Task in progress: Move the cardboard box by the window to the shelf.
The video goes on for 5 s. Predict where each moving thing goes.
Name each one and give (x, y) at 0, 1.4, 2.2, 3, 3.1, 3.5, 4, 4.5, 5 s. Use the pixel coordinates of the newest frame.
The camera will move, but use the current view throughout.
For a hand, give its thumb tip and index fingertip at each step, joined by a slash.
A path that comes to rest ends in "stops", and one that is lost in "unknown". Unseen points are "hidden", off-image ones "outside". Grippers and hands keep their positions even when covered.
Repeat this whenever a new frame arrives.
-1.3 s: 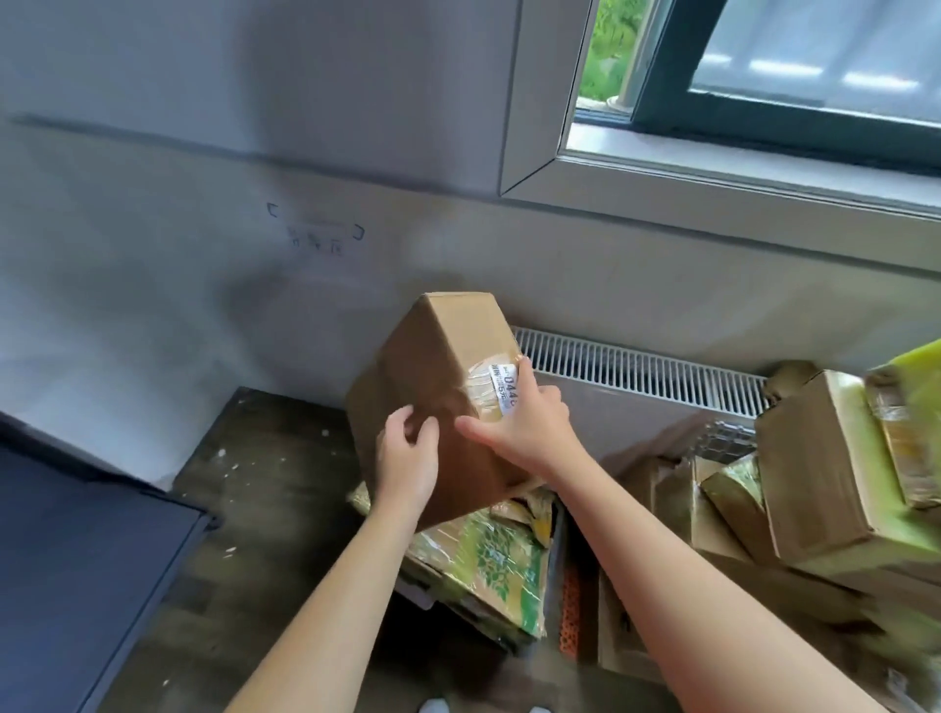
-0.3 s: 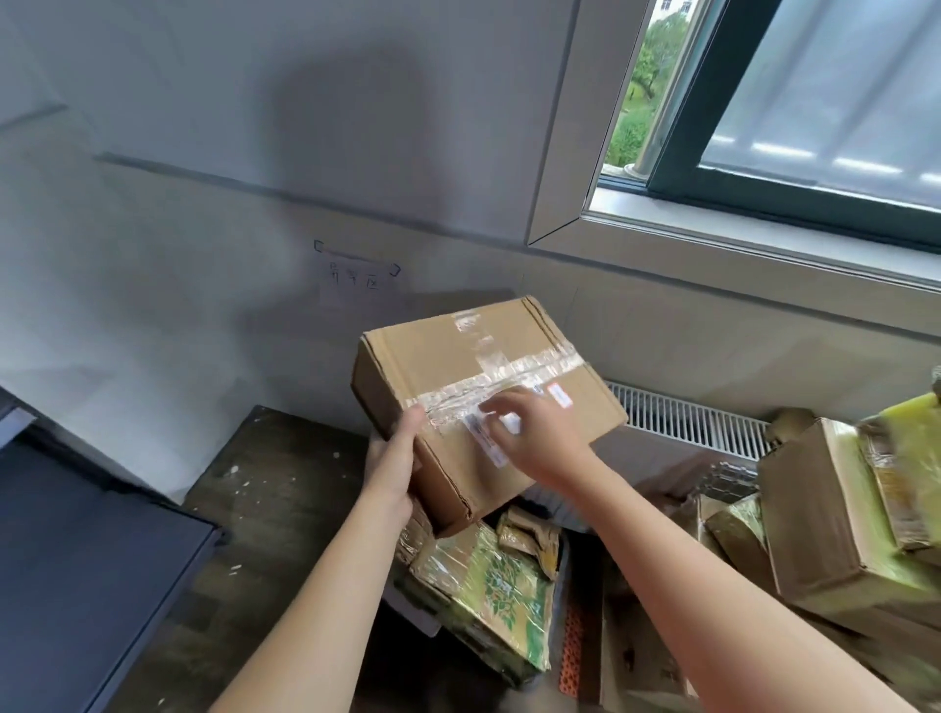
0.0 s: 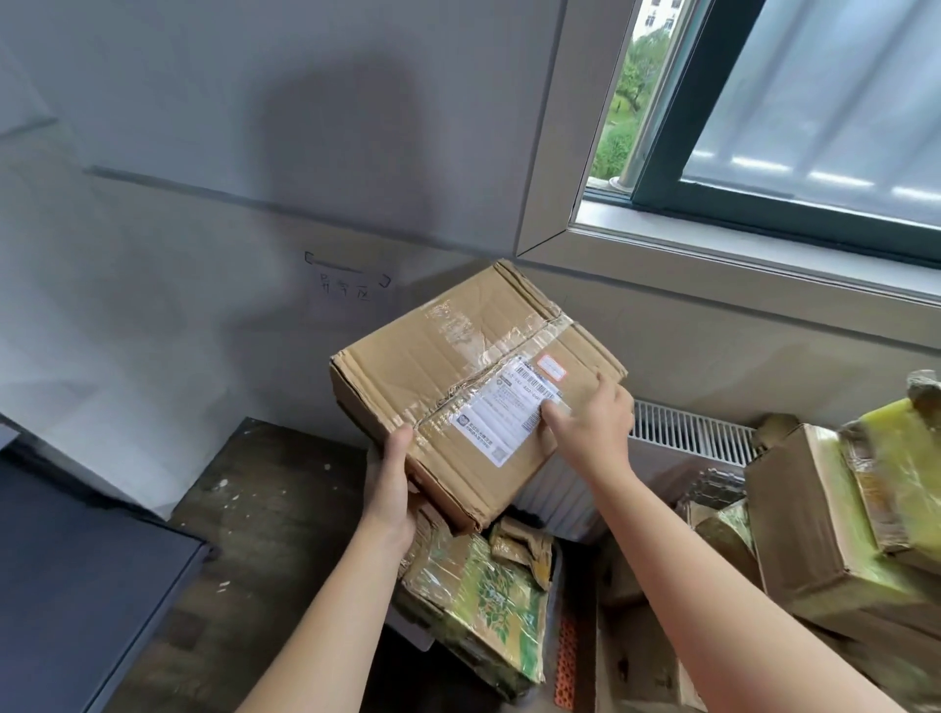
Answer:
brown cardboard box labeled 0448: (478, 390) (472, 416) (297, 532) hidden hidden hidden hidden hidden hidden
left hand: (410, 424)/(415, 421) (428, 404)/(347, 382) (223, 545)/(79, 593) unknown
right hand: (545, 400)/(599, 371) (531, 378)/(538, 350) (319, 424)/(351, 376) unknown

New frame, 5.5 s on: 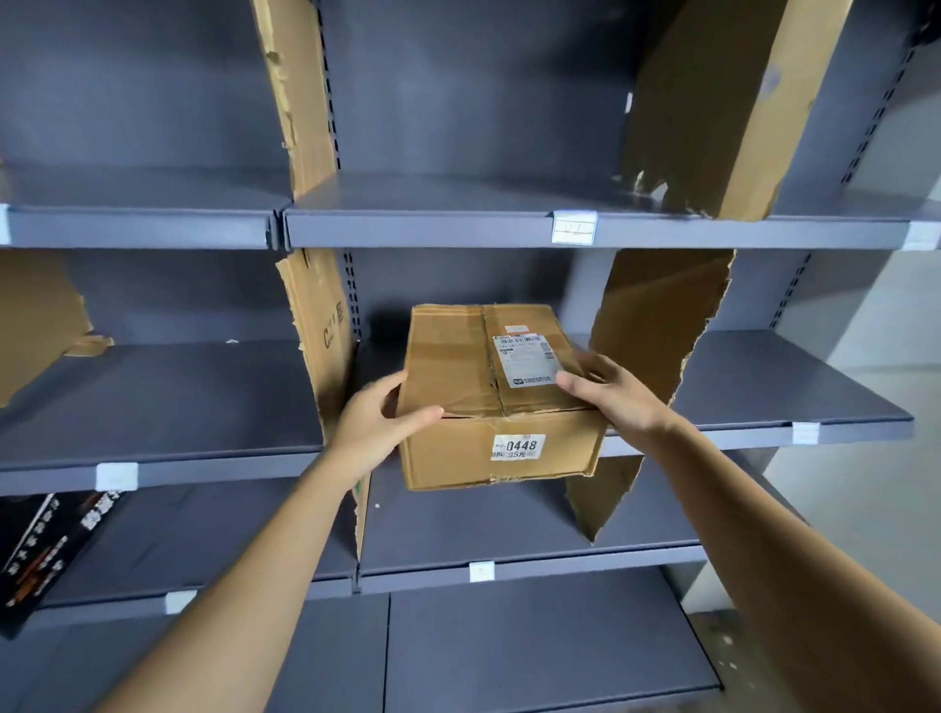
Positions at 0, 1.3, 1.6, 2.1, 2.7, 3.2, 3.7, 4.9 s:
brown cardboard box labeled 0448: (497, 397) (444, 346) stops
left hand: (446, 409)/(413, 368) (838, 534)/(851, 515) outside outside outside outside outside outside
right hand: (550, 382)/(548, 366) (924, 545)/(905, 522) outside outside outside outside outside outside

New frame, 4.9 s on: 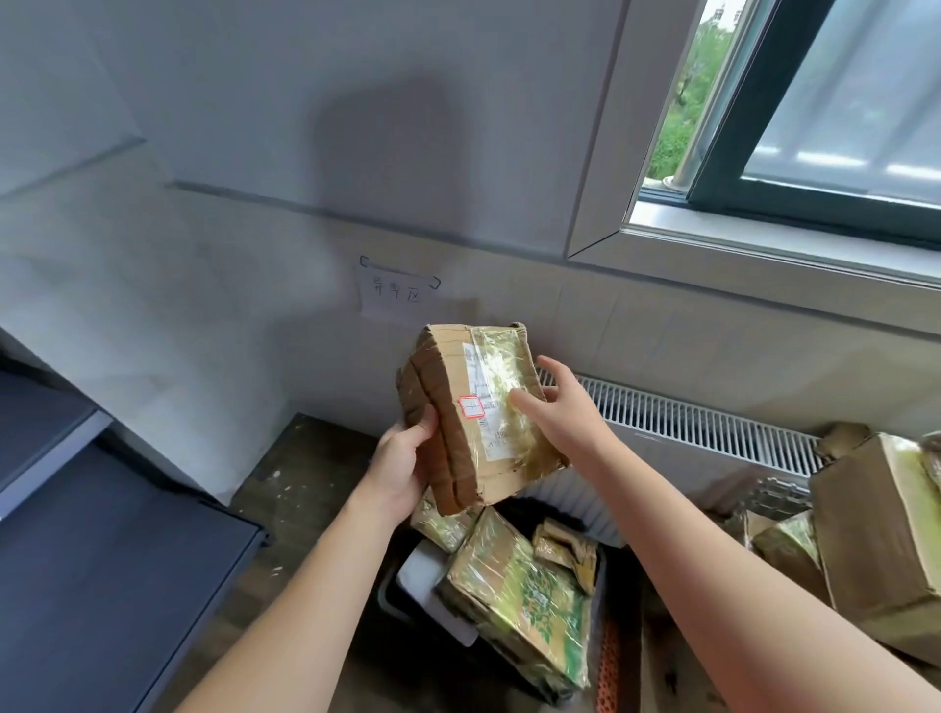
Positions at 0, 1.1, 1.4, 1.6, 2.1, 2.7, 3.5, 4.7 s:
small cardboard box with yellow tape: (479, 415) (353, 485) (205, 488) (74, 474) outside hidden hidden hidden
left hand: (436, 409)/(453, 402) (296, 453)/(302, 407) (17, 479)/outside outside outside unknown
right hand: (511, 393)/(531, 358) (309, 455)/(286, 405) (103, 463)/(125, 438) outside/(3, 456) outside unknown

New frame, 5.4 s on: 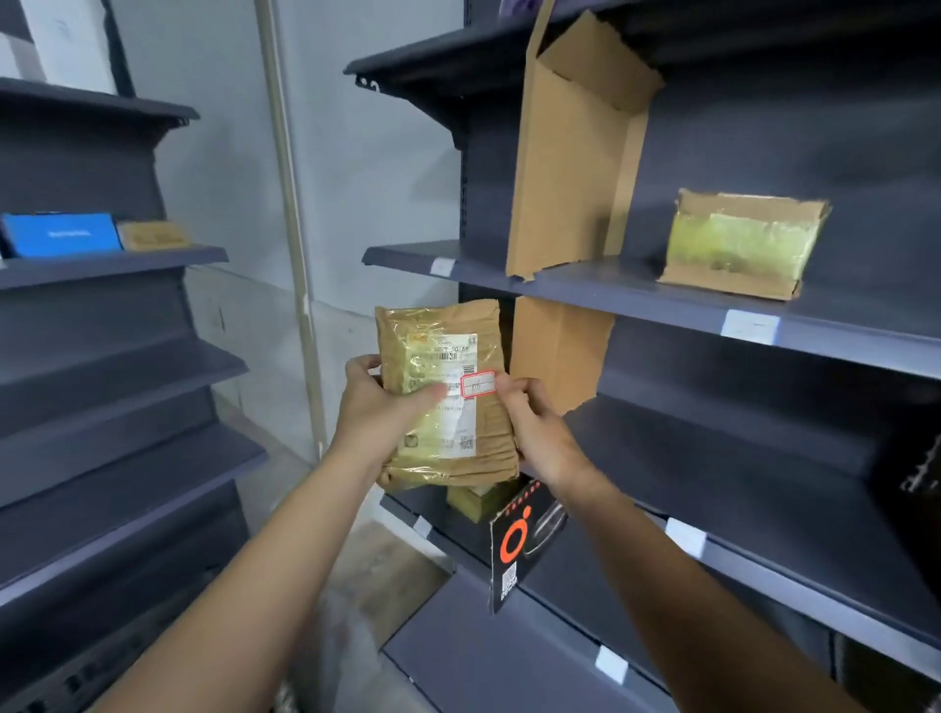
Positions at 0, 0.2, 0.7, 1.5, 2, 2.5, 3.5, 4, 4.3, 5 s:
small cardboard box with yellow tape: (445, 394) (411, 342) (363, 260) (366, 226) (399, 216) (432, 212) (402, 207) hidden hidden hidden
left hand: (446, 386)/(392, 359) (411, 335)/(365, 311) (365, 252)/(354, 239) (380, 230)/(383, 194) (415, 206)/(415, 214) (433, 219)/(438, 201) (508, 208)/(513, 182) outside unknown
right hand: (493, 368)/(495, 396) (457, 326)/(458, 352) (401, 252)/(407, 277) (443, 205)/(438, 240) (452, 196)/(462, 220) (481, 198)/(484, 230) (531, 186)/(521, 207) unknown

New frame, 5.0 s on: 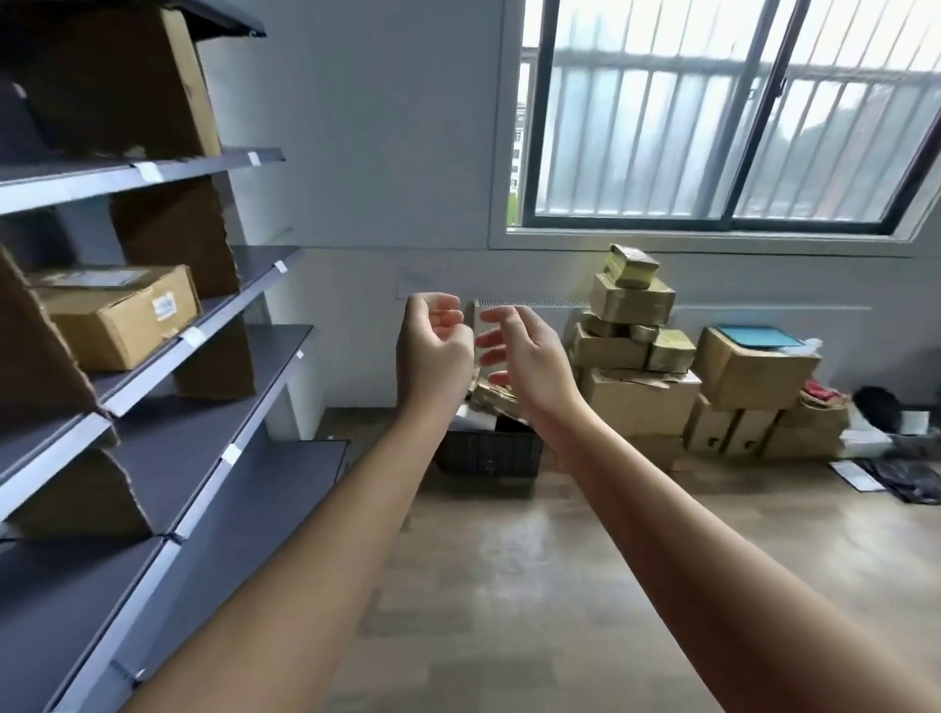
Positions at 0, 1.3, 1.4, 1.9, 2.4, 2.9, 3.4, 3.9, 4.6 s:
small crushed cardboard box with white label: (520, 387) (520, 387) (520, 387) (520, 387) (518, 385) (521, 377) (500, 335) (478, 304) (467, 279)
left hand: (452, 330)/(455, 302) (500, 288)/(501, 284) (500, 296)/(502, 292) (500, 341)/(500, 339) (509, 373)/(503, 372) (515, 358)/(512, 366) (492, 328)/(485, 329) (470, 297)/(474, 299) (461, 267)/(464, 274)
right hand: (503, 315)/(478, 321) (535, 285)/(528, 289) (536, 294)/(530, 298) (530, 336)/(526, 340) (527, 371)/(527, 371) (529, 364)/(532, 365) (507, 313)/(518, 323) (487, 292)/(486, 284) (475, 260)/(473, 256)

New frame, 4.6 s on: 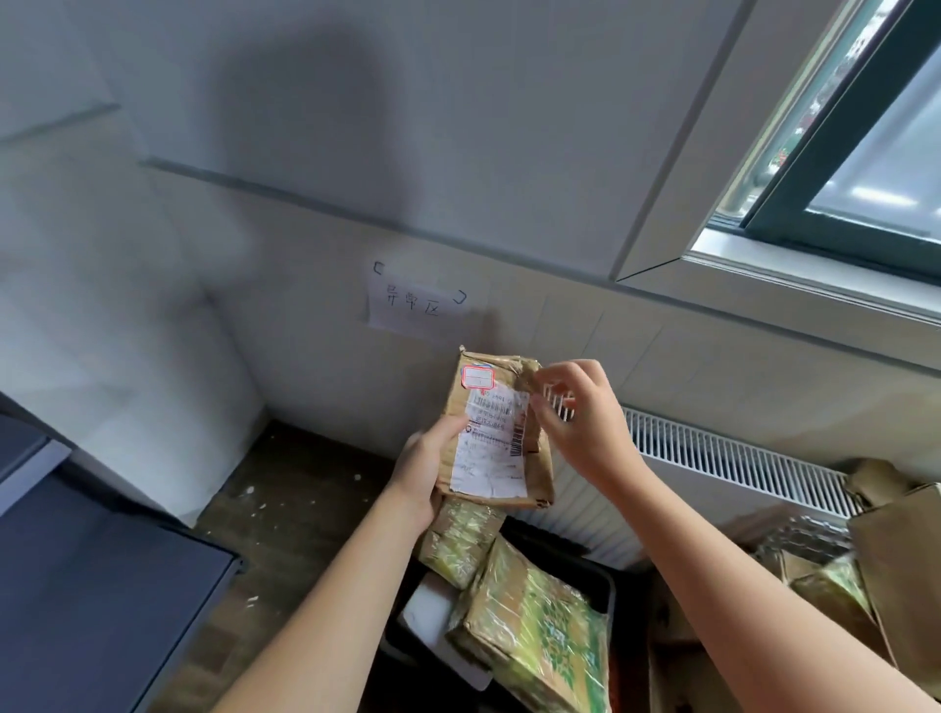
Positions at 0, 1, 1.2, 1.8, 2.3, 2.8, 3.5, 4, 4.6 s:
small crushed cardboard box with white label: (496, 429) (304, 434) (169, 558) hidden hidden hidden hidden hidden hidden
left hand: (472, 423)/(486, 424) (204, 404)/(259, 449) outside/(31, 636) unknown
right hand: (534, 401)/(533, 384) (281, 337)/(278, 305) (116, 427)/(109, 392) unknown

